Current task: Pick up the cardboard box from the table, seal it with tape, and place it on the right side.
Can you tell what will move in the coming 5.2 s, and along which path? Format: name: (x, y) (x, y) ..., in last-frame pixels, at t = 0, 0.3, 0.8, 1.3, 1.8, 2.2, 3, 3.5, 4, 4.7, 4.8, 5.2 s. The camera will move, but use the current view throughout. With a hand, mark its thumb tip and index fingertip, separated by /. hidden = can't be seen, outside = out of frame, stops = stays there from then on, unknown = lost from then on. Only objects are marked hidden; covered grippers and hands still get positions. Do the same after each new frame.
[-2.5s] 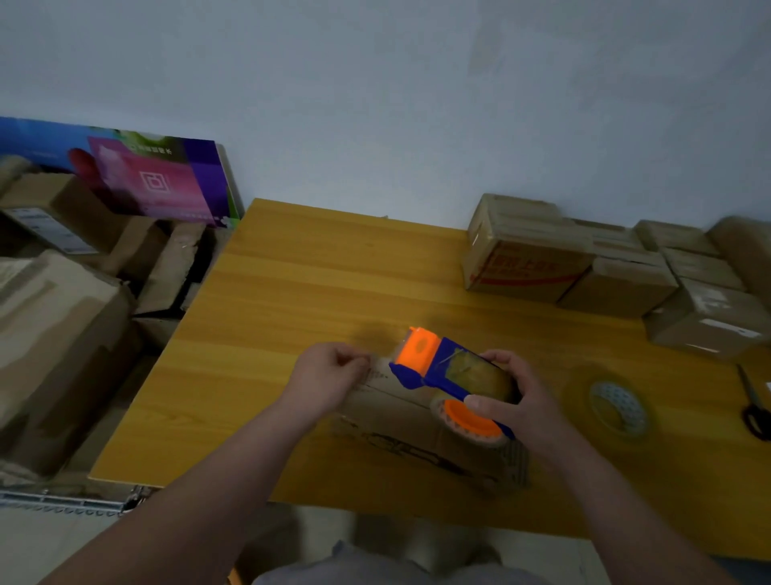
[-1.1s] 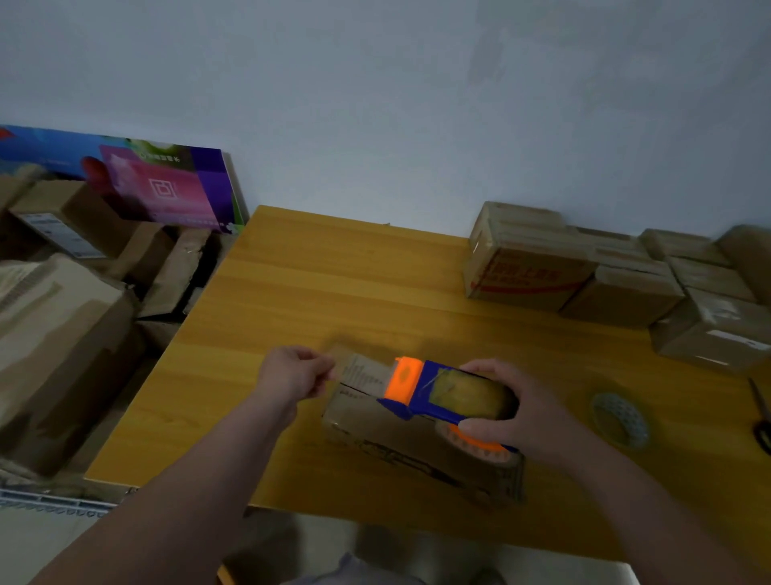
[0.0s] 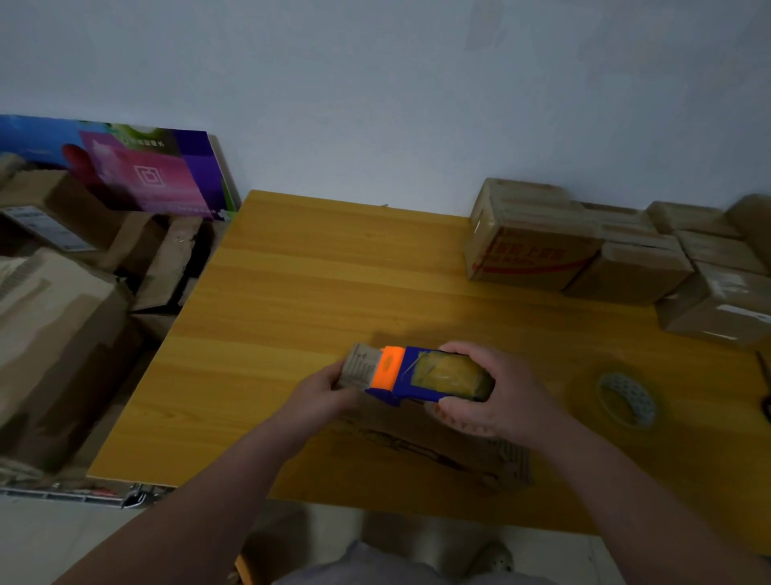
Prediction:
long cardboard box with cartoon print: (428, 425) (437, 427) (453, 418) (452, 414) (390, 393) (368, 386) (391, 376) (386, 379) (396, 382) (398, 341) (400, 339) (406, 349)
blue and orange tape dispenser: (434, 380) (436, 380) (550, 428) (548, 429) (486, 408) (479, 402) (508, 422) (558, 435) (512, 430) (527, 393) (528, 381) (511, 367)
left hand: (368, 396)/(371, 358) (389, 428)/(385, 339) (399, 421)/(380, 338) (466, 434)/(422, 357) (434, 444)/(418, 363) (400, 430)/(402, 365) (456, 447)/(452, 375) (446, 449)/(447, 382) (449, 441)/(459, 374) (433, 410)/(429, 347) (422, 410)/(431, 347) (407, 370)/(417, 341)
right hand: (434, 403)/(436, 346) (431, 408)/(435, 345) (555, 462)/(551, 392) (552, 465)/(554, 391) (486, 440)/(486, 366) (487, 437)/(481, 368) (510, 445)/(498, 382) (557, 459)/(535, 394) (499, 428)/(472, 383) (521, 405)/(540, 354) (524, 396)/(546, 345) (505, 384)/(531, 334)

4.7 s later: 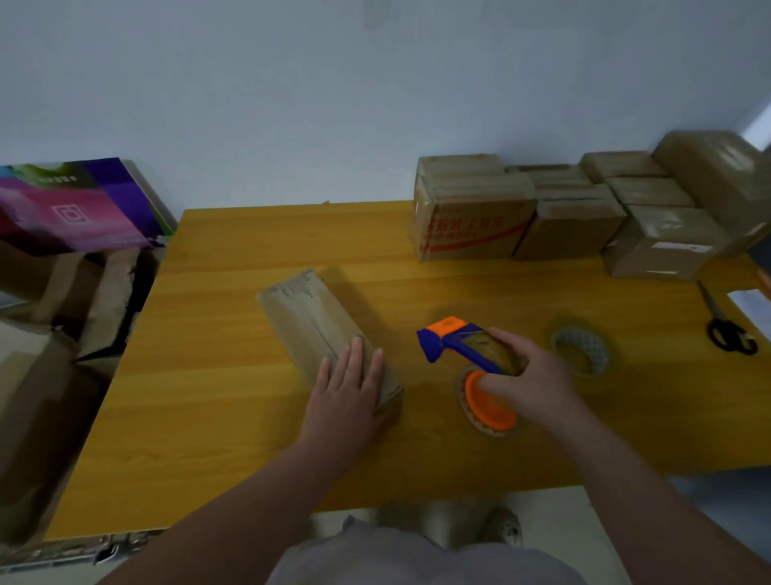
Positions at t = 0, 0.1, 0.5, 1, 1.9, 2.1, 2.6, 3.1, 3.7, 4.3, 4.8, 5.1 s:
long cardboard box with cartoon print: (328, 340) (328, 338) (333, 347) (331, 336) (318, 348) (344, 348) (377, 365) (357, 397) stops
blue and orange tape dispenser: (476, 364) (474, 353) (454, 342) (400, 337) (394, 365) (425, 368) (491, 326) (452, 354) (441, 367) (409, 397) (432, 444) (425, 447)
left hand: (392, 399)/(376, 338) (381, 401)/(378, 338) (357, 365)/(365, 335) (335, 294)/(332, 265) (324, 419)/(357, 377) (324, 425)/(372, 390) (354, 416)/(377, 383) (368, 319)/(390, 355) (380, 359)/(389, 375) (348, 373)/(343, 370) (310, 375)/(305, 395) (304, 383)/(300, 403)
right hand: (471, 378)/(484, 324) (471, 369)/(488, 314) (451, 360)/(471, 306) (397, 363)/(417, 301) (389, 391)/(413, 354) (425, 400)/(443, 357) (492, 351)/(511, 297) (458, 395)/(471, 328) (443, 412)/(456, 337) (417, 445)/(422, 360) (442, 489)/(432, 393) (436, 490)/(423, 396)

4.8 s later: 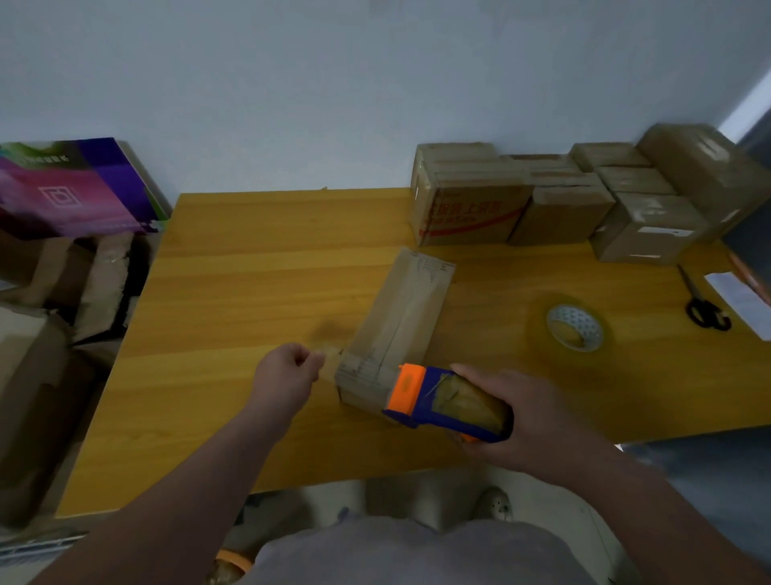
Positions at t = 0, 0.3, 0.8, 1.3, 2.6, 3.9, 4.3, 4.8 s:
long cardboard box with cartoon print: (396, 330) (396, 330) (396, 330) (388, 326) (395, 324) (393, 292) (378, 324) (389, 315)
blue and orange tape dispenser: (451, 403) (442, 407) (443, 406) (439, 398) (472, 398) (511, 378) (521, 393) (521, 393)
left hand: (322, 350)/(319, 368) (316, 358)/(311, 377) (328, 369)/(324, 373) (348, 384)/(332, 337) (372, 416)/(400, 352) (369, 268)/(375, 269) (379, 233)/(388, 241) (382, 233)/(336, 198)
right hand: (458, 447)/(445, 361) (451, 450)/(437, 364) (455, 445)/(441, 361) (449, 437)/(437, 356) (462, 406)/(432, 352) (507, 404)/(499, 344) (419, 351)/(434, 240) (403, 333)/(423, 240)

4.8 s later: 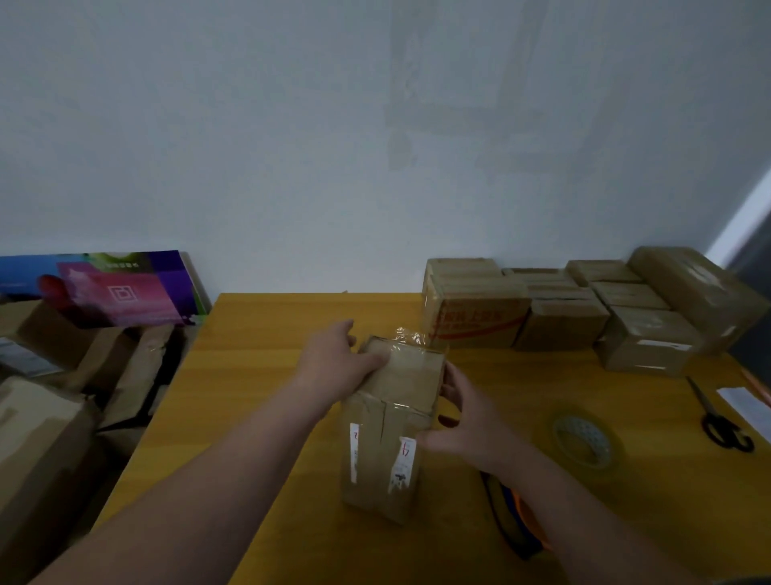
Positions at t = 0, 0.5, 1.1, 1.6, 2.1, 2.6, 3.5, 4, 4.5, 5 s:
long cardboard box with cartoon print: (392, 422) (403, 407) (395, 418) (388, 421) (386, 417) (388, 412) (380, 432) (379, 436) (373, 440) (374, 440)
left hand: (388, 346)/(352, 313) (387, 360)/(375, 359) (371, 421)/(391, 384) (371, 410)/(373, 390) (379, 396)/(378, 388) (357, 359)/(341, 321) (402, 401)/(412, 379) (392, 414)/(405, 391) (386, 408)/(389, 400) (381, 414)/(389, 403)
right hand: (404, 441)/(425, 353) (441, 379)/(448, 330) (368, 401)/(404, 368) (358, 392)/(389, 375) (366, 370)/(395, 367) (398, 362)/(432, 324) (425, 370)/(419, 358) (407, 367)/(422, 378) (409, 389)/(402, 371) (407, 445)/(381, 336)

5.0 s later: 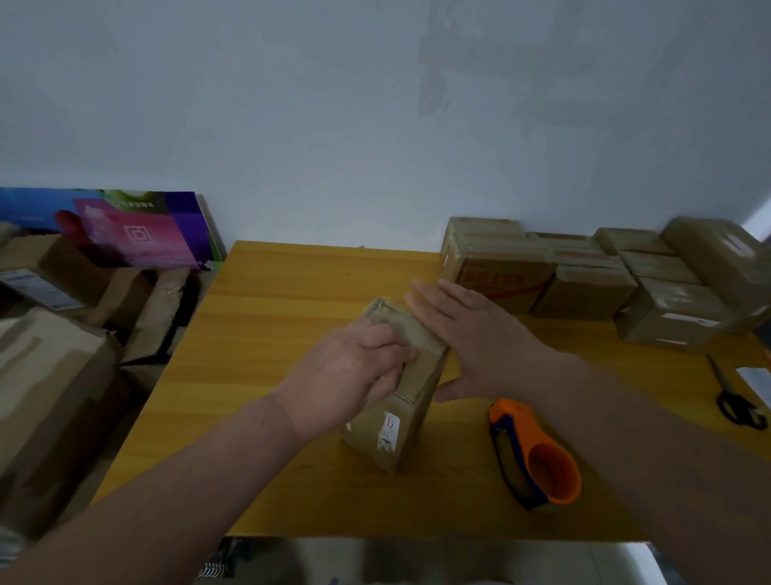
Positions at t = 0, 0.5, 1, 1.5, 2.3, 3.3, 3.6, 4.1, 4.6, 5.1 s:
long cardboard box with cartoon print: (395, 388) (394, 391) (401, 390) (410, 394) (413, 371) (393, 353) (387, 359) stops
blue and orange tape dispenser: (532, 455) (532, 455) (532, 455) (532, 455) (518, 440) (491, 355) (461, 360) (434, 389) (462, 414) (452, 426)
left hand: (405, 363)/(412, 353) (411, 358)/(413, 355) (404, 362)/(417, 353) (458, 366)/(425, 343) (357, 375)/(373, 325) (383, 405)/(410, 364) (370, 368)/(369, 347) (364, 381)/(363, 378) (322, 378)/(316, 404) (330, 388)/(328, 414)
right hand: (427, 396)/(407, 287) (428, 388)/(382, 285) (443, 385)/(390, 300) (501, 354)/(483, 352) (526, 454)/(523, 424) (482, 370)/(505, 331) (468, 392)/(468, 336) (444, 425)/(439, 361) (467, 453)/(461, 388) (459, 463)/(453, 405)

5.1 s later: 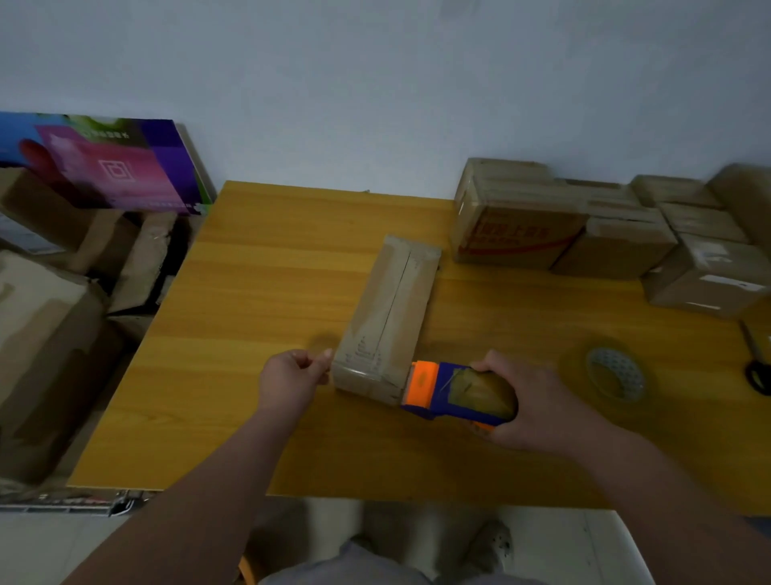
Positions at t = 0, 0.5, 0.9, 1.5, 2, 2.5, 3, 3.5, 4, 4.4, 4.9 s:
long cardboard box with cartoon print: (387, 321) (387, 321) (387, 313) (390, 313) (387, 313) (388, 314) (380, 286) (392, 384) (397, 382) (401, 387) (399, 390)
blue and orange tape dispenser: (463, 394) (455, 391) (449, 389) (464, 398) (462, 401) (502, 379) (533, 406) (556, 483) stops
left hand: (329, 348)/(327, 377) (322, 349)/(325, 349) (385, 359)/(387, 320) (369, 420)/(397, 338) (354, 383)/(401, 333) (361, 380)/(394, 337) (382, 213)/(399, 218) (423, 273)/(418, 247) (411, 323)/(425, 303) (414, 353)/(424, 333) (414, 331)/(428, 323)
right hand: (468, 435)/(465, 374) (462, 431)/(458, 368) (455, 427)/(452, 367) (463, 433)/(459, 378) (453, 407)/(442, 370) (476, 378)/(495, 352) (495, 357)/(507, 318) (426, 323)/(419, 295) (444, 321)/(436, 310) (434, 311)/(449, 346) (431, 304)/(428, 277)

